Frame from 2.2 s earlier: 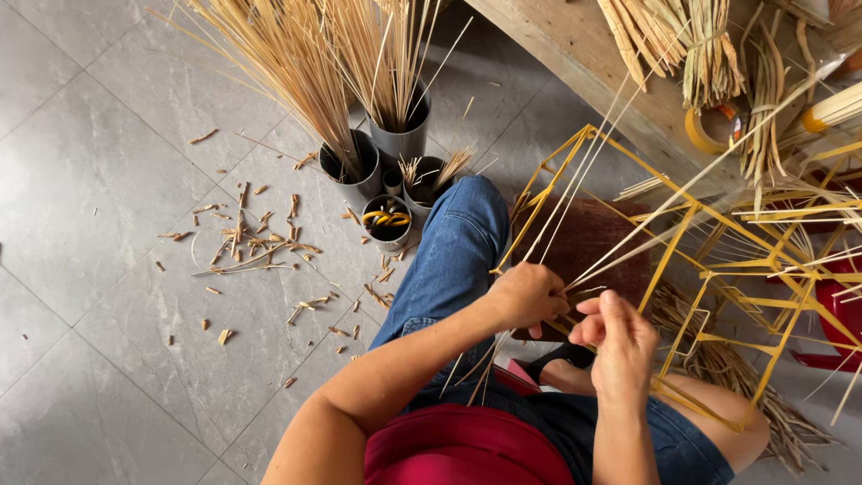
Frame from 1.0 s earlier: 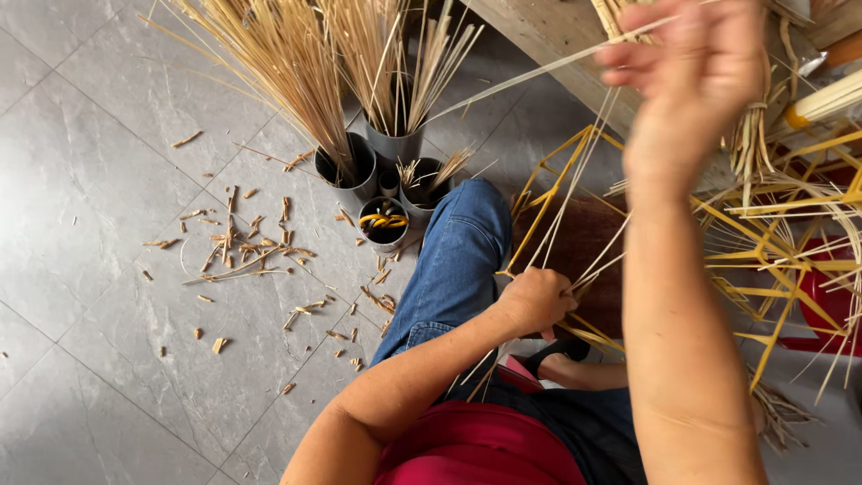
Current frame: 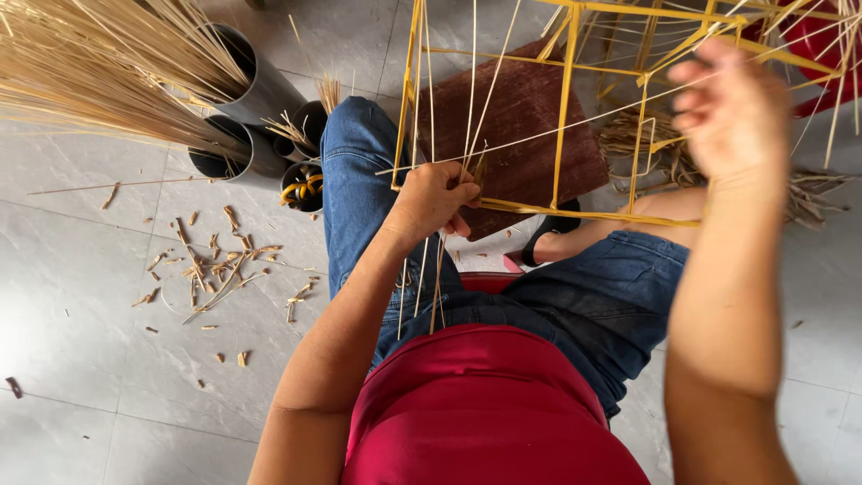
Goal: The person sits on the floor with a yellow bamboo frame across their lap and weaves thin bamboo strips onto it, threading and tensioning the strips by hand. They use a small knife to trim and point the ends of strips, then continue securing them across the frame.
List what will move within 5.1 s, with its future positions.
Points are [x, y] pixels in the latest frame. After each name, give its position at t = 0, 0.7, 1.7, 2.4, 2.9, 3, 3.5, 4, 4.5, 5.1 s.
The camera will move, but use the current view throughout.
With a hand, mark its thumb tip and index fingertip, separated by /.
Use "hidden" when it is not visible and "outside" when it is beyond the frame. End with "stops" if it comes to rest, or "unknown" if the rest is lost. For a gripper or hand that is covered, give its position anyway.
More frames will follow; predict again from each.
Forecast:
yellow box-shaped frame: [566, 101] [567, 115] [566, 127] [562, 137] [565, 148] [565, 151] [563, 140] [564, 105] [566, 94] [566, 80]
thin pale bamboo strip: [606, 115] [724, 101] [511, 105] [491, 142] [482, 173] [482, 175] [488, 160] [500, 119] [536, 128] hidden
left hand: [475, 186]/[473, 191] [476, 186]/[472, 191] [473, 185]/[470, 188] [472, 185]/[469, 179] [472, 183]/[469, 178] [473, 184]/[470, 178] [472, 186]/[463, 176] [472, 187]/[476, 169] [487, 202]/[478, 207] [485, 188]/[484, 207]
right hand: [728, 54]/[705, 53] [782, 46]/[764, 57] [500, 137]/[479, 117] [491, 143]/[487, 118] [487, 143]/[488, 134] [487, 150]/[486, 130] [490, 159]/[489, 130] [524, 127]/[516, 117] [266, 38]/[253, 36] outside

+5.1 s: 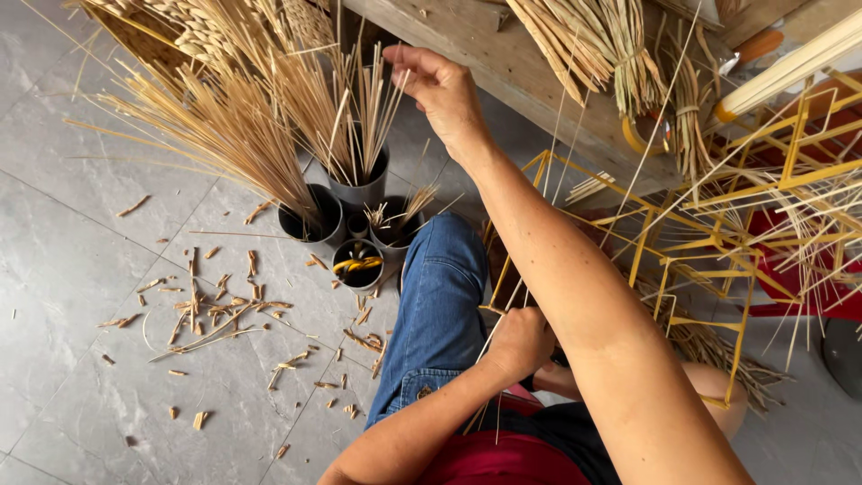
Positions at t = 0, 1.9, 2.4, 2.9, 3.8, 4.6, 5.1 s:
yellow box-shaped frame: [646, 263] [583, 260] [644, 272] [640, 282] [635, 290] [634, 281] [637, 280]
thin pale bamboo strip: hidden [588, 311] [605, 292] [627, 283] [608, 290] [612, 260] [854, 352]
thin pale bamboo strip: [393, 115] hidden hidden [685, 273] [679, 300] [575, 205] [814, 324]
left hand: [555, 324]/[547, 339] [554, 321]/[563, 317] [554, 319]/[563, 318] [553, 321]/[559, 314] stops

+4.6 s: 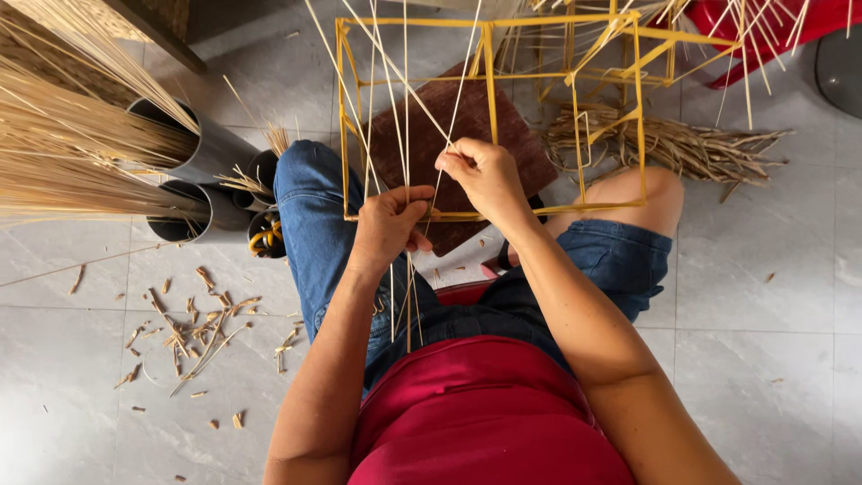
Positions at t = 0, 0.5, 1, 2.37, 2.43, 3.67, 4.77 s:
yellow box-shaped frame: [493, 119] [491, 116] [489, 112] [485, 106] [491, 112] [496, 143] [498, 158]
thin pale bamboo strip: [457, 108] [686, 75] [581, 103] hidden hidden hidden hidden
thin pale bamboo strip: [391, 67] [646, 64] [533, 55] [431, 65] [525, 78] hidden [432, 198]
right hand: [445, 152]/[444, 154] outside outside outside/[452, 7] outside/[546, 10] unknown

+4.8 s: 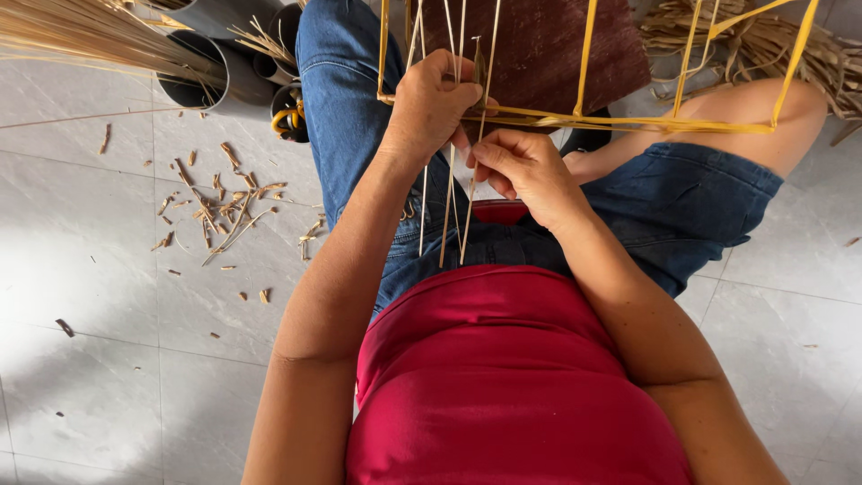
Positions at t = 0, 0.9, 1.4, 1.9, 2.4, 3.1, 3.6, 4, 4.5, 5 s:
yellow box-shaped frame: [586, 40] [587, 27] [593, 12] outside outside outside outside outside outside outside
thin pale bamboo strip: [488, 88] [492, 56] [474, 45] outside outside outside outside outside outside outside
left hand: [473, 83]/[474, 73] [472, 88]/[489, 91] [481, 106]/[482, 100] [490, 94]/[485, 102] [461, 92]/[453, 72] [472, 115]/[471, 102] [479, 109]/[479, 118] [488, 106]/[484, 112] [488, 106]/[485, 110] [488, 96]/[484, 103]
right hand: [479, 146]/[474, 165] [477, 100]/[471, 90] [513, 123]/[506, 143] [517, 86]/[526, 69] [494, 92]/[504, 100] [504, 98]/[510, 104] outside outside outside outside

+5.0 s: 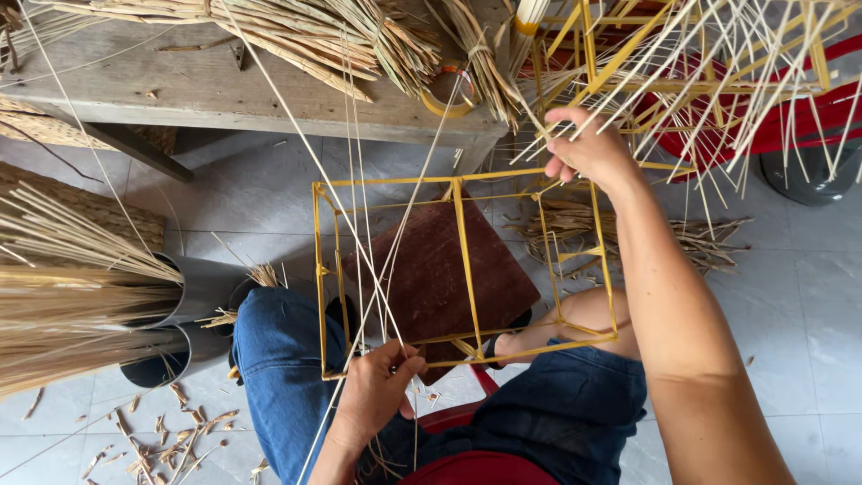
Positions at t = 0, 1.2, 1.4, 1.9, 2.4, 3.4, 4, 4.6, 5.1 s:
yellow box-shaped frame: [466, 269] [471, 293] [471, 292] [470, 295] [471, 296] [475, 292] [476, 295] [480, 300] [480, 304]
thin pale bamboo strip: [330, 189] [409, 311] stops
flat tan dried fibre strip: [529, 110] [467, 380] [466, 377] [486, 367] [474, 365] [437, 350] [421, 308] [430, 393] [442, 411]
right hand: [552, 144]/[550, 122] [474, 378]/[467, 366] [455, 376]/[455, 369] [440, 373]/[443, 366] [427, 359]/[431, 360] [437, 347]/[440, 343] [444, 383]/[436, 359] [427, 379]/[422, 374] [438, 402]/[436, 408]

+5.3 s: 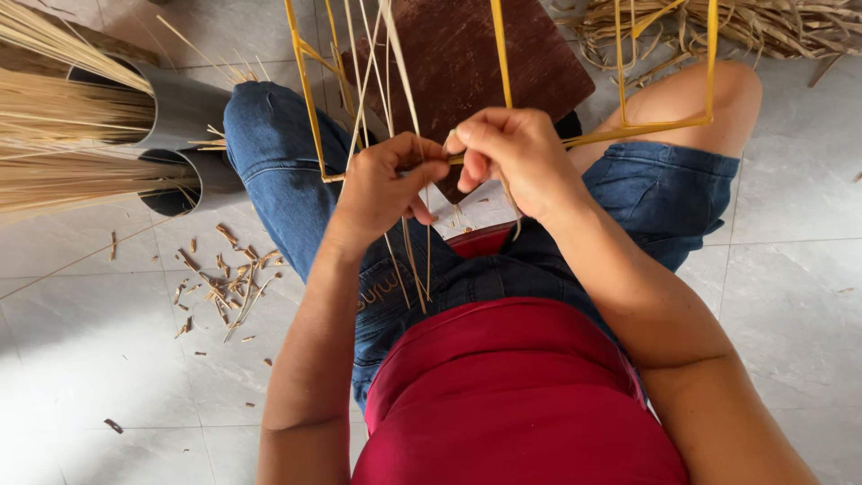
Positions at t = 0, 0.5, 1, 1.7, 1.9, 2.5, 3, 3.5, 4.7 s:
yellow box-shaped frame: [505, 67] [503, 64] [503, 63] [498, 45] [495, 11] [498, 17] [500, 17] [487, 33] [494, 39]
thin pale bamboo strip: [407, 88] [420, 88] [407, 90] [414, 75] [409, 57] [441, 64] [436, 48] [408, 28] [396, 65]
flat tan dried fibre strip: [505, 186] [445, 87] [467, 198] [444, 45] [446, 33] [451, 44] [445, 42] [468, 38] [463, 81]
thin pale bamboo strip: hidden hidden hidden hidden hidden hidden [7, 123] [7, 268] outside
left hand: [439, 167]/[441, 160] [441, 148]/[440, 166] [433, 154]/[444, 158] [438, 150]/[444, 155] [426, 136]/[436, 144] [164, 157]/[141, 140] outside unknown
right hand: [464, 129]/[453, 147] [468, 179]/[462, 137] [468, 191]/[462, 209] [444, 134]/[451, 131] [447, 126]/[459, 128] [451, 117]/[463, 121] [453, 121]/[463, 112] [457, 121]/[477, 52] [447, 146]/[428, 151]

